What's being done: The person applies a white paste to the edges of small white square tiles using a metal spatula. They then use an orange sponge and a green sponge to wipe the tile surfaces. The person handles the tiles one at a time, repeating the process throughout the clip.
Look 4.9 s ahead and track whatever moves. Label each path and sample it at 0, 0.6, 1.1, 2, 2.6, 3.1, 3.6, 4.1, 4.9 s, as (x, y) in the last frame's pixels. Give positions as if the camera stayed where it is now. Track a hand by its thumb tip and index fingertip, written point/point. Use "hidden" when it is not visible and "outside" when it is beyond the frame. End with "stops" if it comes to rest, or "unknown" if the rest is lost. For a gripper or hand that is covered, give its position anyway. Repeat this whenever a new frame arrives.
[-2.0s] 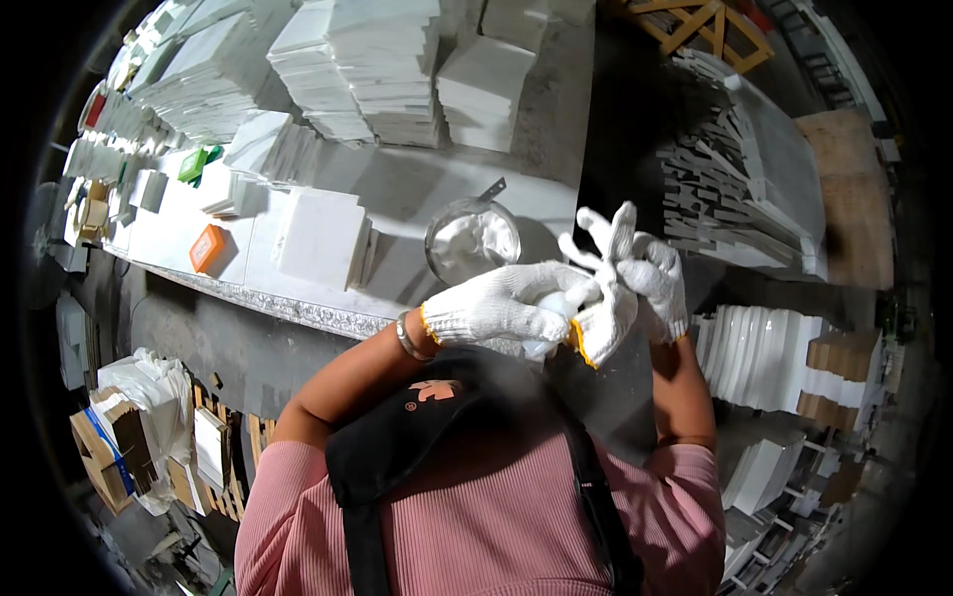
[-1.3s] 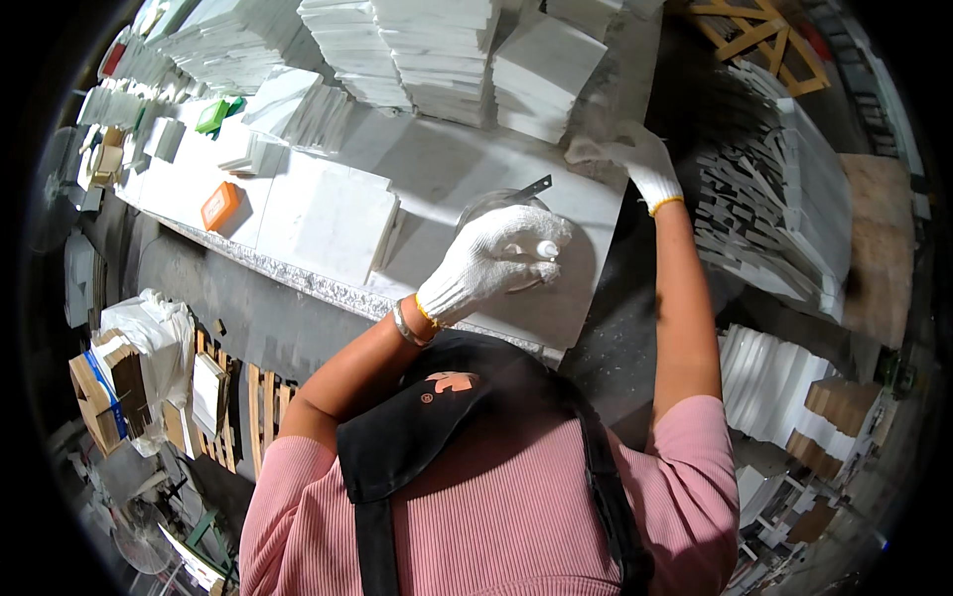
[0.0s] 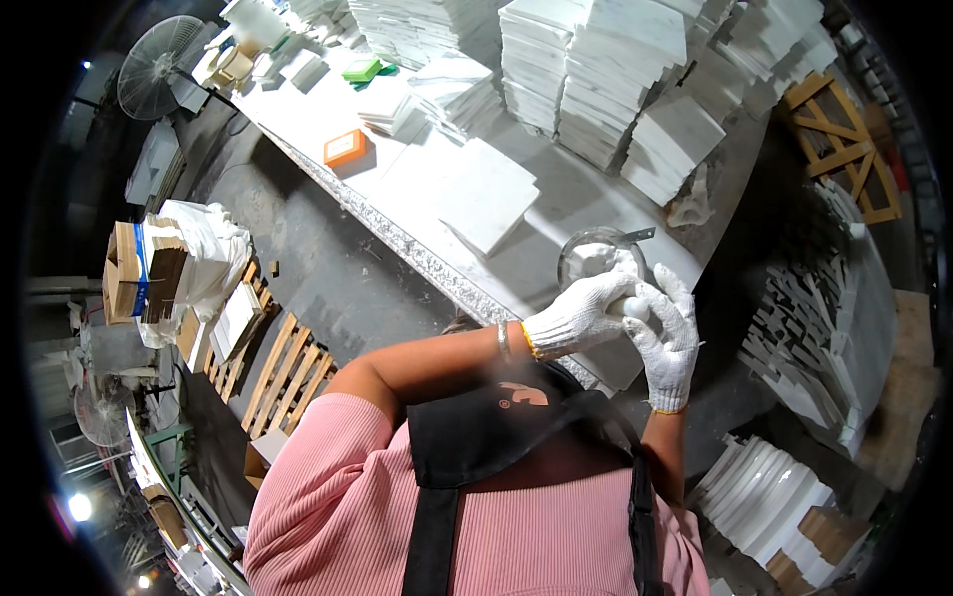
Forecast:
small white glue bottle: (631, 305) (691, 273) (673, 257) stops
white square marble tile: (481, 194) (481, 194) (483, 194) (587, 288) (573, 291) (555, 288) (565, 280) (575, 287) (572, 292)
flat metal spatula blade: hidden (619, 298) (619, 298) (619, 298) (619, 298) (630, 295) (630, 292) stops
left hand: (630, 331)/(644, 292) (469, 244)/(457, 190) (507, 250)/(459, 158) (562, 332)/(569, 224) (552, 294)/(563, 278) (542, 281)/(553, 266) (548, 276)/(560, 271) (562, 276)/(579, 270) (564, 279)/(575, 272)
right hand: (625, 321)/(643, 288) (683, 274)/(700, 260) (661, 266)/(681, 236) (586, 312)/(595, 289) (640, 316)/(653, 311) (639, 310)/(646, 300) (634, 293)/(633, 289) (654, 302)/(652, 290) (646, 309)/(650, 292)

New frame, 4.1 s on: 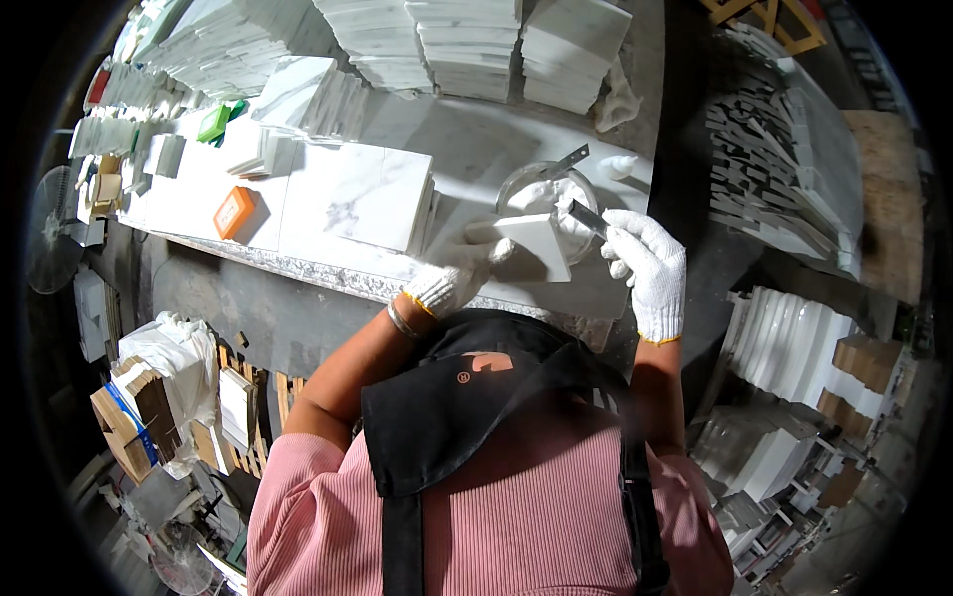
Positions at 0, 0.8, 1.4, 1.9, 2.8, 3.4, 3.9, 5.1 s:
small white glue bottle: (616, 167) (616, 167) (616, 167) (616, 167) (616, 167) (616, 167) (624, 175) (612, 232)
right hand: (616, 230)/(608, 216) (610, 241)/(608, 220) (607, 224)/(604, 208) (592, 226)/(588, 211) (606, 235)/(604, 216) (611, 210)/(627, 197) (613, 187)/(620, 170) (604, 247)/(613, 222)

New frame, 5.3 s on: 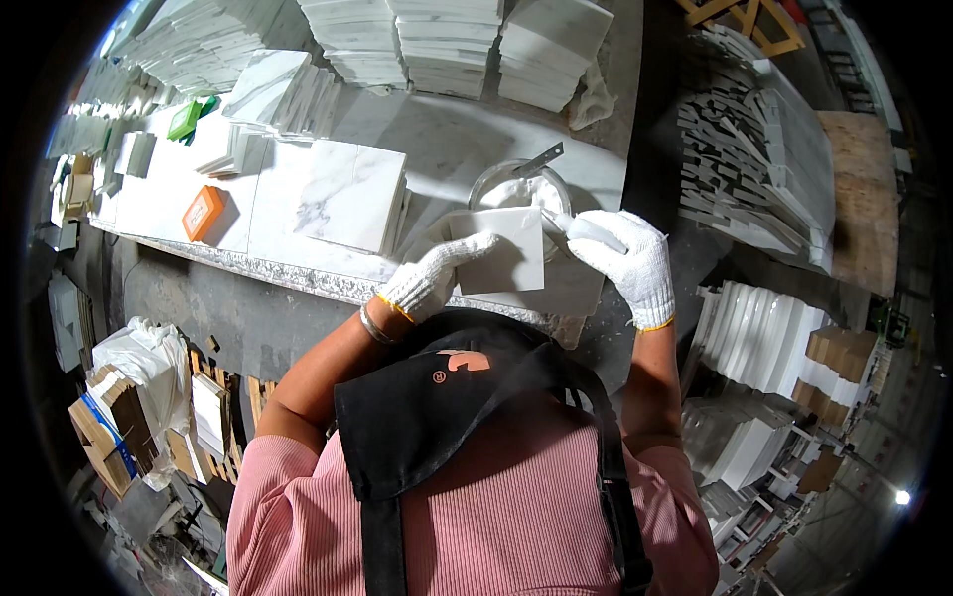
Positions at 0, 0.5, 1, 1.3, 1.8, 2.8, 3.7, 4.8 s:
small white glue bottle: (587, 229) (588, 232) (611, 203) (592, 167) (578, 169) stops
flat metal spatula blade: (558, 240) (558, 240) (558, 240) (558, 240) (558, 240) (556, 212) (568, 214) (560, 230)
left hand: (486, 238)/(502, 227) (487, 239)/(497, 226) (481, 238)/(491, 229) (475, 244)/(481, 232) (476, 228)/(482, 215) (477, 234)/(488, 220) (481, 228)/(493, 216) (486, 230)/(495, 215)
right hand: (576, 246)/(586, 221) (581, 245)/(586, 221) (601, 207)/(608, 188) (580, 178)/(588, 163) (595, 215)/(604, 194) (581, 226)/(577, 211) (594, 238)/(592, 217) (584, 196)/(610, 173)

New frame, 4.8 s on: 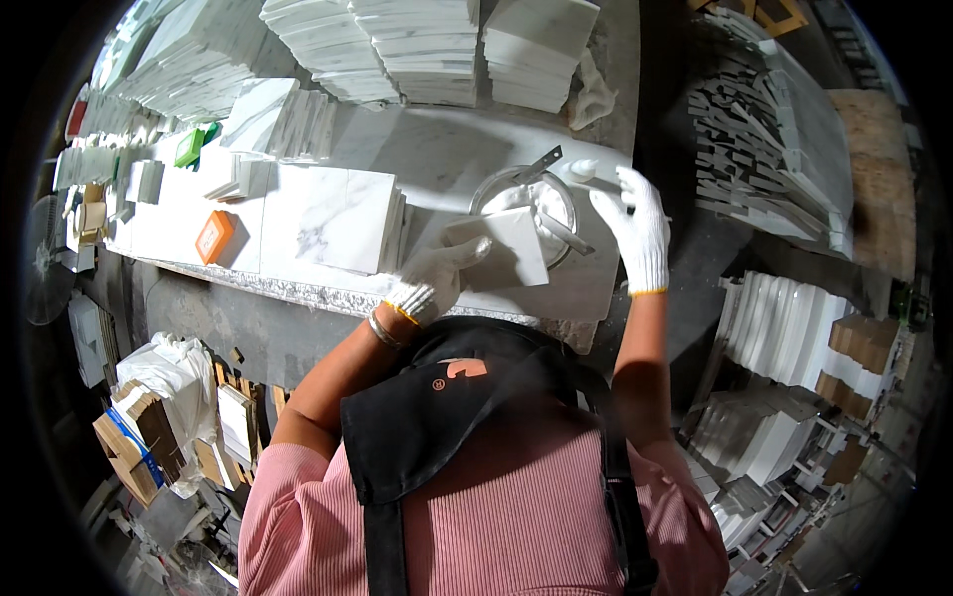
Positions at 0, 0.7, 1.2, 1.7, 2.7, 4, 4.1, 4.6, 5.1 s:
small white glue bottle: (581, 170) (591, 219) (580, 228) (578, 228) (579, 228) (583, 171) stops
white square marble tile: (499, 249) (498, 250) (499, 250) (499, 249) (499, 251) (489, 253) (487, 253) (480, 247) (475, 242)
flat metal spatula blade: (566, 235) (566, 235) (566, 235) (566, 235) (566, 235) (566, 235) (566, 235) (561, 230) (562, 209)
left hand: (487, 241)/(497, 224) (489, 239)/(502, 224) (486, 237)/(494, 221) (487, 237)/(494, 221) (489, 239)/(495, 223) (478, 245)/(484, 227) (477, 245)/(485, 226) (475, 237)/(474, 217) (474, 236)/(474, 204)
right hand: (589, 198)/(615, 171) (582, 232)/(585, 203) (575, 243)/(580, 215) (574, 243)/(579, 217) (574, 242)/(579, 222) (596, 220)/(607, 198) (581, 240)/(589, 218) (574, 229)/(571, 218) (577, 234)/(575, 215)

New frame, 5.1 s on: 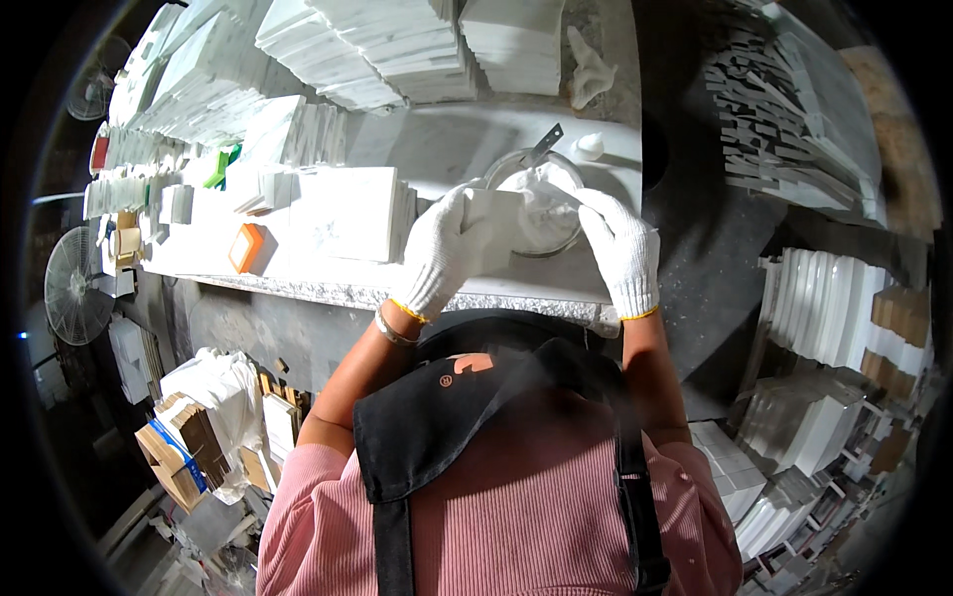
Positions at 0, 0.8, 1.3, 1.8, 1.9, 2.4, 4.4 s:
white square marble tile: (487, 228) (370, 223) (372, 224) (375, 221) (375, 220) (379, 219) (383, 226)
flat metal spatula blade: (566, 185) (553, 202) (429, 191) (424, 200) (407, 213) (414, 205) (393, 186)
left hand: (484, 221)/(482, 191) (356, 192)/(362, 144) (402, 273)/(340, 193) (405, 268)/(340, 194) (405, 268)/(341, 193) (406, 269)/(344, 194) (405, 259)/(368, 186)
right hand: (589, 211)/(585, 193) (584, 223)/(583, 207) (473, 198)/(460, 174) (472, 218)/(453, 193) (453, 233)/(431, 209) (460, 217)/(440, 195) (421, 194)/(408, 183)

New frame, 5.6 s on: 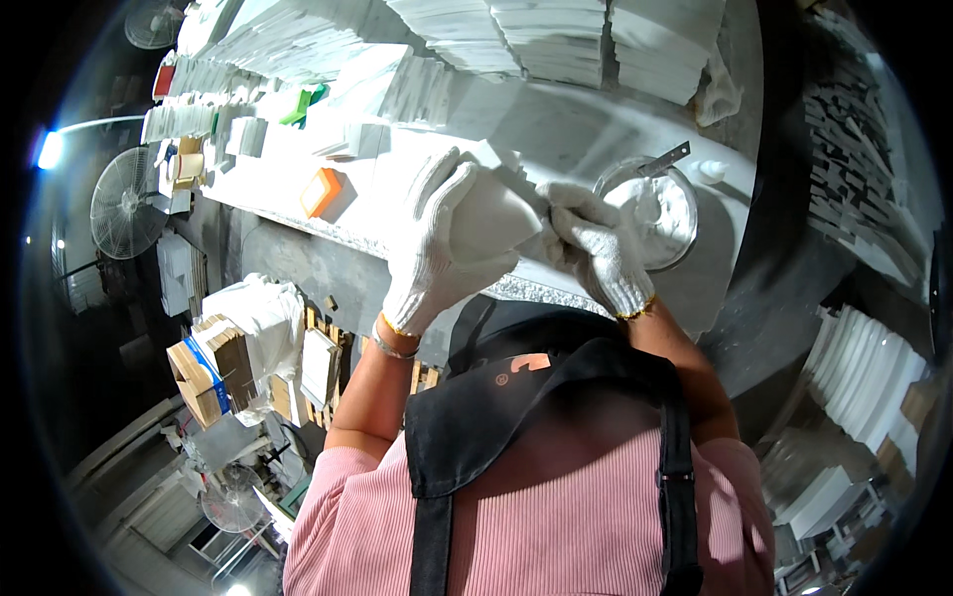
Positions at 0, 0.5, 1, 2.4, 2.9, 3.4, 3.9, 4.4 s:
white square marble tile: (487, 213) (491, 204) (492, 204) (458, 176) (464, 175) (461, 173) (466, 182) (468, 186)
flat metal spatula blade: (518, 188) (546, 197) (539, 198) (441, 189) (464, 198) (462, 191) (458, 163) (470, 153)
left hand: (504, 252)/(476, 166) (502, 263)/(456, 182) (507, 259)/(459, 181) (447, 202)/(450, 156) (446, 203)/(450, 154) (444, 204)/(444, 151) (455, 204)/(451, 170) (451, 209)/(449, 156)
right hand: (558, 214)/(541, 197) (580, 231)/(572, 201) (569, 240)/(559, 205) (478, 165)/(450, 138) (530, 171)/(472, 159) (526, 181)/(478, 155) (504, 186)/(485, 149) (515, 192)/(504, 151)

